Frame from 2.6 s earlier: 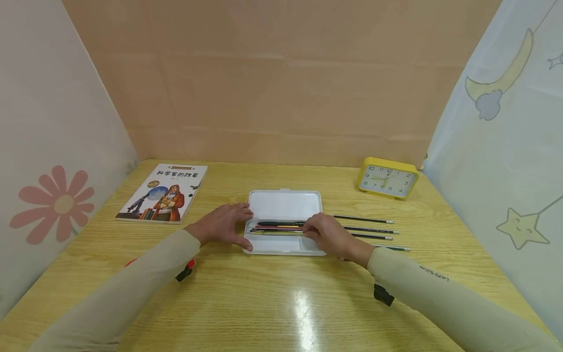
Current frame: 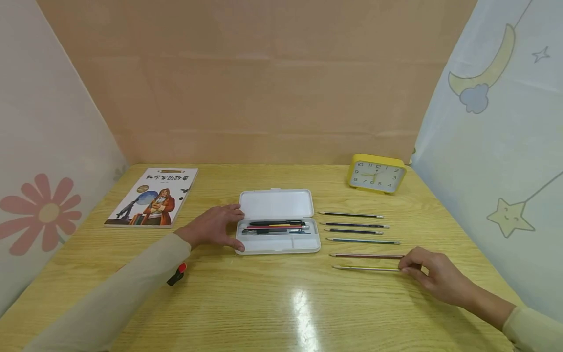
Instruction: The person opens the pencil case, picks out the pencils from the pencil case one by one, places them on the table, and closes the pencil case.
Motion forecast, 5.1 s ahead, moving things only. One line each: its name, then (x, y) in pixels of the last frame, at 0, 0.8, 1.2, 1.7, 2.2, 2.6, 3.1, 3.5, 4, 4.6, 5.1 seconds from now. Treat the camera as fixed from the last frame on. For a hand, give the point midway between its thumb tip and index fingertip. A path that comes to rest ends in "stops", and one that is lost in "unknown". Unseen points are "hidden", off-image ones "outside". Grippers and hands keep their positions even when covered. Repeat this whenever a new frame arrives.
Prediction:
right hand: (407, 275) (410, 277) (410, 278) (404, 264) (375, 251) (345, 244) (315, 229) (307, 229) stops

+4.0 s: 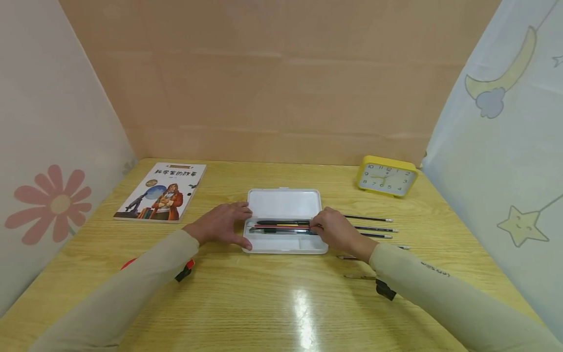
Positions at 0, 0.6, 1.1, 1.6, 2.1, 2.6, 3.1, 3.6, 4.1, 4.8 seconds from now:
red striped pencil: (284, 227) (285, 227) (286, 226) (286, 225) (298, 228) (340, 250) (374, 282) (383, 290) (383, 291) (383, 297)
right hand: (315, 232) (316, 233) (316, 232) (320, 229) (340, 232) (387, 258) (428, 296) (438, 305) stops

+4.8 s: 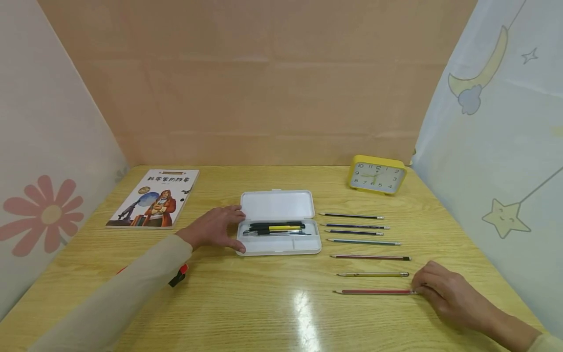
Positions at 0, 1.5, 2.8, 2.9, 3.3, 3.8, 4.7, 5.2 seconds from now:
white plastic pencil case: (278, 224) (278, 224) (278, 221) (278, 221) (278, 221) (279, 225) (278, 240) (278, 242)
left hand: (249, 237) (249, 236) (244, 200) (243, 198) (242, 198) (240, 202) (237, 224) (240, 251)
right hand: (424, 296) (335, 221) (318, 196) (318, 195) (319, 195) (322, 198) (328, 224) (325, 249)

